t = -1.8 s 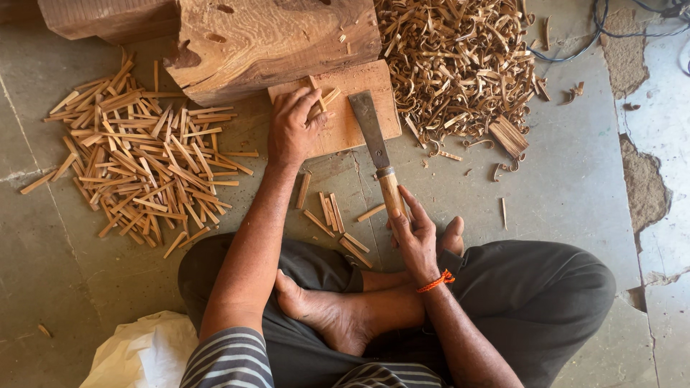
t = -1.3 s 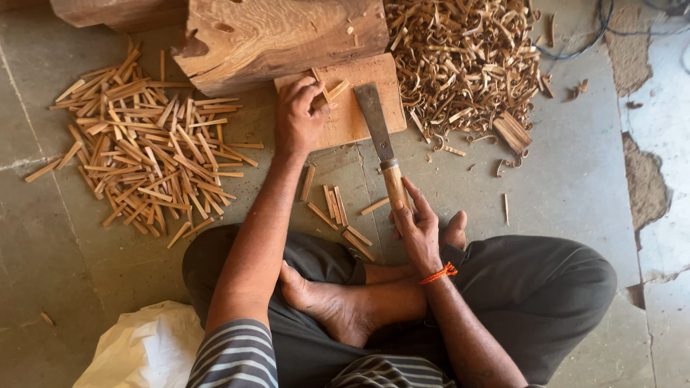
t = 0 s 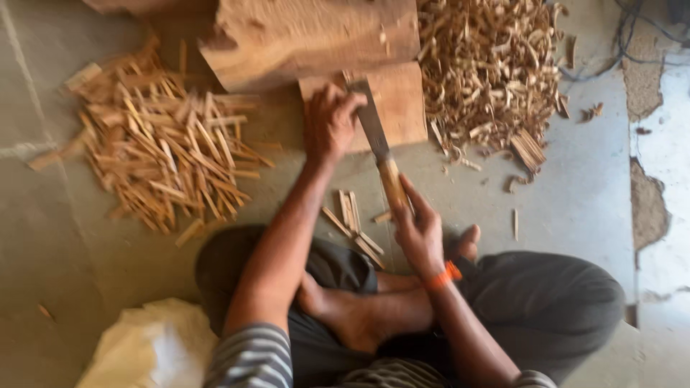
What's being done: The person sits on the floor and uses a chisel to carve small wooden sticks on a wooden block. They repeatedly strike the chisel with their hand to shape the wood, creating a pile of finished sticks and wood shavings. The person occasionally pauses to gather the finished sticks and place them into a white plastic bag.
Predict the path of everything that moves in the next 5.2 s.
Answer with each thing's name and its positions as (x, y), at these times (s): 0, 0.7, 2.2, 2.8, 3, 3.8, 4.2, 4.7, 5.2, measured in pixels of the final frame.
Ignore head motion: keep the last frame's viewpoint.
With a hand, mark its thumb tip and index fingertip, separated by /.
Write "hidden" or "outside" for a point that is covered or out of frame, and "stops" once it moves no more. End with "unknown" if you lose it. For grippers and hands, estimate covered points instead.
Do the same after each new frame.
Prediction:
wood-handled chisel: (382, 153) (374, 149) (392, 176) (390, 174) (385, 170) (400, 154) (394, 175) (382, 167) (374, 161)
left hand: (354, 112)/(360, 104) (355, 106)/(362, 97) (350, 110)/(348, 99) (349, 107)/(350, 89) (351, 100)/(355, 98) stops
right hand: (398, 208)/(402, 184) (389, 192)/(391, 167) (407, 232)/(412, 203) (402, 230)/(411, 200) (395, 225)/(404, 195) (402, 208)/(409, 179) (406, 230)/(413, 202) (394, 217)/(402, 190) (382, 216)/(391, 189)

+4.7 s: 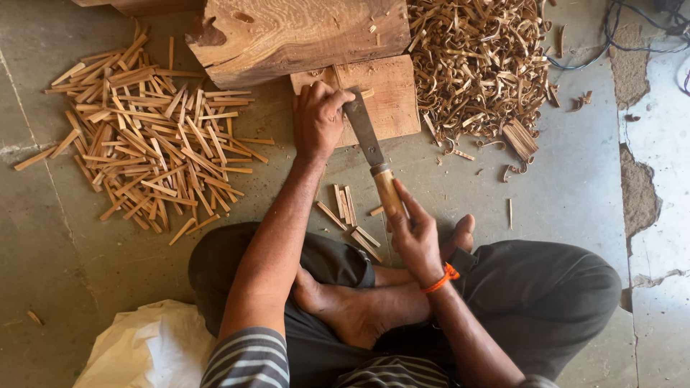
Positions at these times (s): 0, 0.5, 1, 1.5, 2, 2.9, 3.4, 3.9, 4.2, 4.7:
wood-handled chisel: (376, 162) (368, 156) (364, 145) (398, 166) (385, 168) (378, 148) (367, 139) (400, 154) (382, 164) (400, 144)
left hand: (340, 101)/(349, 95) (339, 99)/(347, 92) (342, 111)/(352, 100) (346, 105)/(344, 99) (345, 101)/(349, 103) (353, 109)/(355, 104) (345, 106)/(351, 97) (352, 103)/(343, 92) (338, 98)/(341, 84) (347, 103)/(345, 89)
right hand: (391, 211)/(397, 184) (379, 210)/(386, 184) (373, 189)/(380, 164) (411, 222)/(417, 194) (399, 222)/(404, 194) (391, 199)/(397, 172) (378, 183)/(384, 155) (411, 209)/(417, 179) (397, 218)/(403, 189) (411, 200)/(416, 172)

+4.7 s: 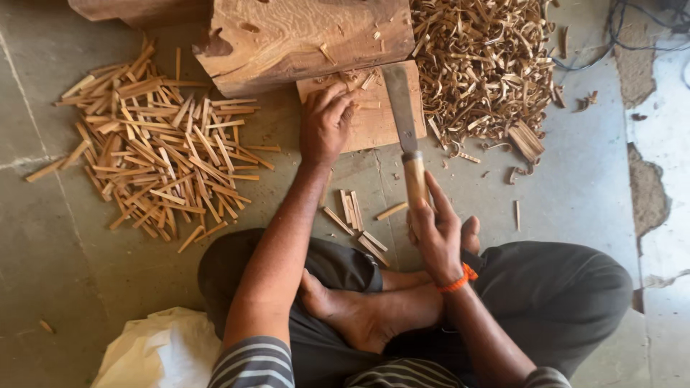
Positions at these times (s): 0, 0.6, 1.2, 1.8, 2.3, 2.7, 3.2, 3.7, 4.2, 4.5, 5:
wood-handled chisel: (410, 147) (391, 166) (382, 150) (401, 166) (390, 164) (371, 141) (413, 172) (410, 186) (422, 189) (409, 160) (401, 154)
small wooden stick: (346, 87) (349, 82) (346, 79) (348, 82) (349, 85) (339, 84) (243, 83) hidden hidden hidden hidden
small wooden stick: (345, 207) (345, 207) (345, 207) (345, 207) (345, 207) (345, 207) (345, 207) (345, 207) (345, 207) (345, 207) (334, 187)
left hand: (356, 105)/(354, 91) (353, 105)/(354, 93) (355, 106)/(359, 98) (358, 105)/(358, 96) (354, 109)/(359, 95) (348, 112)/(356, 92) (244, 104)/(208, 90) (442, 95)/(429, 73) (422, 68)/(419, 37) (354, 134)/(349, 134) (331, 166)/(326, 172)
right hand: (421, 203)/(426, 174) (408, 221)/(413, 191) (394, 198)/(402, 171) (417, 218)/(420, 192) (409, 217)/(412, 189) (389, 187)/(389, 163) (421, 222)/(424, 193) (414, 232)/(419, 203) (421, 231)/(432, 203) (414, 204)/(419, 181) (409, 205)/(412, 180)

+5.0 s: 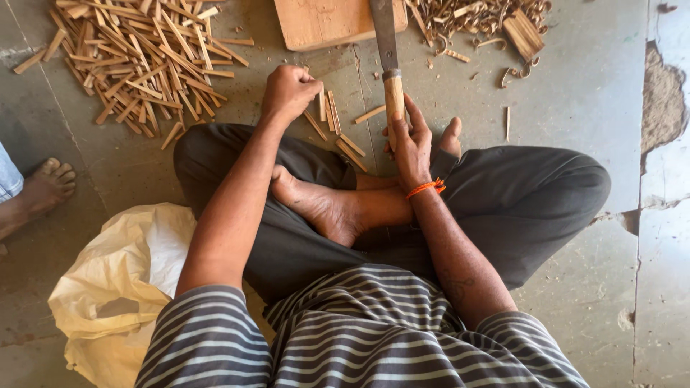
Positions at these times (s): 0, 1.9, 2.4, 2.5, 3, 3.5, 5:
wood-handled chisel: (389, 63) (431, 82) (400, 83) (400, 83) (407, 79) (404, 82) (404, 85)
small wooden stick: (321, 102) hidden outside stops
left hand: (320, 83)/(315, 91) (366, 29)/(365, 15) (360, 20)/outside (360, 20)/outside (357, 22)/(360, 0) (358, 23)/(360, 4) (355, 11)/(353, 8)
right hand: (397, 117)/(403, 95) (422, 142)/(431, 117) (412, 140)/(423, 116) (413, 139)/(424, 115) (423, 133)/(433, 108) (418, 138)/(428, 111) (414, 142)/(423, 116)

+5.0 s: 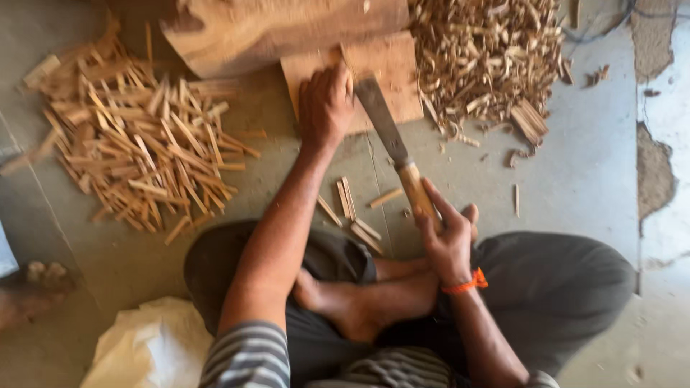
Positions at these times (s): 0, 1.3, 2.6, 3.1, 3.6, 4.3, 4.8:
wood-handled chisel: (400, 156) (384, 128) (394, 160) (393, 159) (381, 152) (379, 120) (397, 145)
left hand: (345, 79)/(344, 78) (355, 89)/(355, 79) (344, 90)/(350, 66) (345, 86)/(350, 80) (348, 88)/(353, 88) (348, 79)/(352, 65) (349, 83)/(343, 70)
right hand: (414, 218)/(421, 188) (403, 183)/(408, 154) (409, 220)/(418, 189) (409, 216)/(418, 187) (393, 207)/(402, 179) (397, 173)/(402, 145) (410, 205)/(418, 176)

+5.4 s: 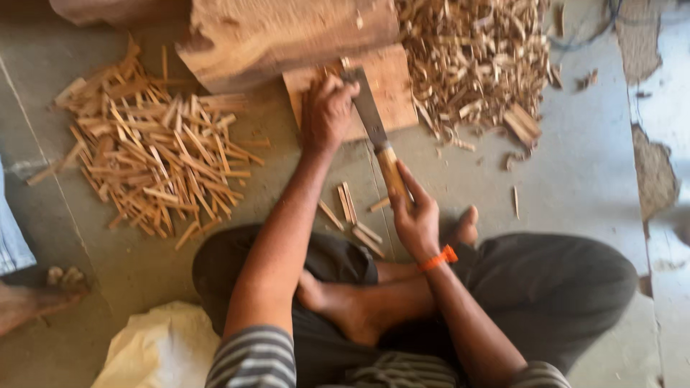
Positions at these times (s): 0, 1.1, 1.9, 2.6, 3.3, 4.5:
wood-handled chisel: (379, 140) (398, 155) (375, 137) (413, 163) (434, 163) (398, 154)
small wooden stick: (347, 73) (348, 77) (337, 74) (273, 81) hidden hidden
curled wood shavings: (323, 71) (323, 71) (323, 71) (323, 71) (323, 71) (401, 52)
left hand: (351, 99)/(354, 92) (355, 98)/(349, 87) (345, 96)/(351, 81) (257, 99)/(249, 89) (455, 68)/(453, 42) (396, 65)/(394, 61)
right hand: (393, 191)/(400, 163) (410, 210)/(419, 182) (387, 181)/(396, 152) (421, 210)/(426, 183) (431, 209)/(442, 179) (399, 198)/(409, 170)

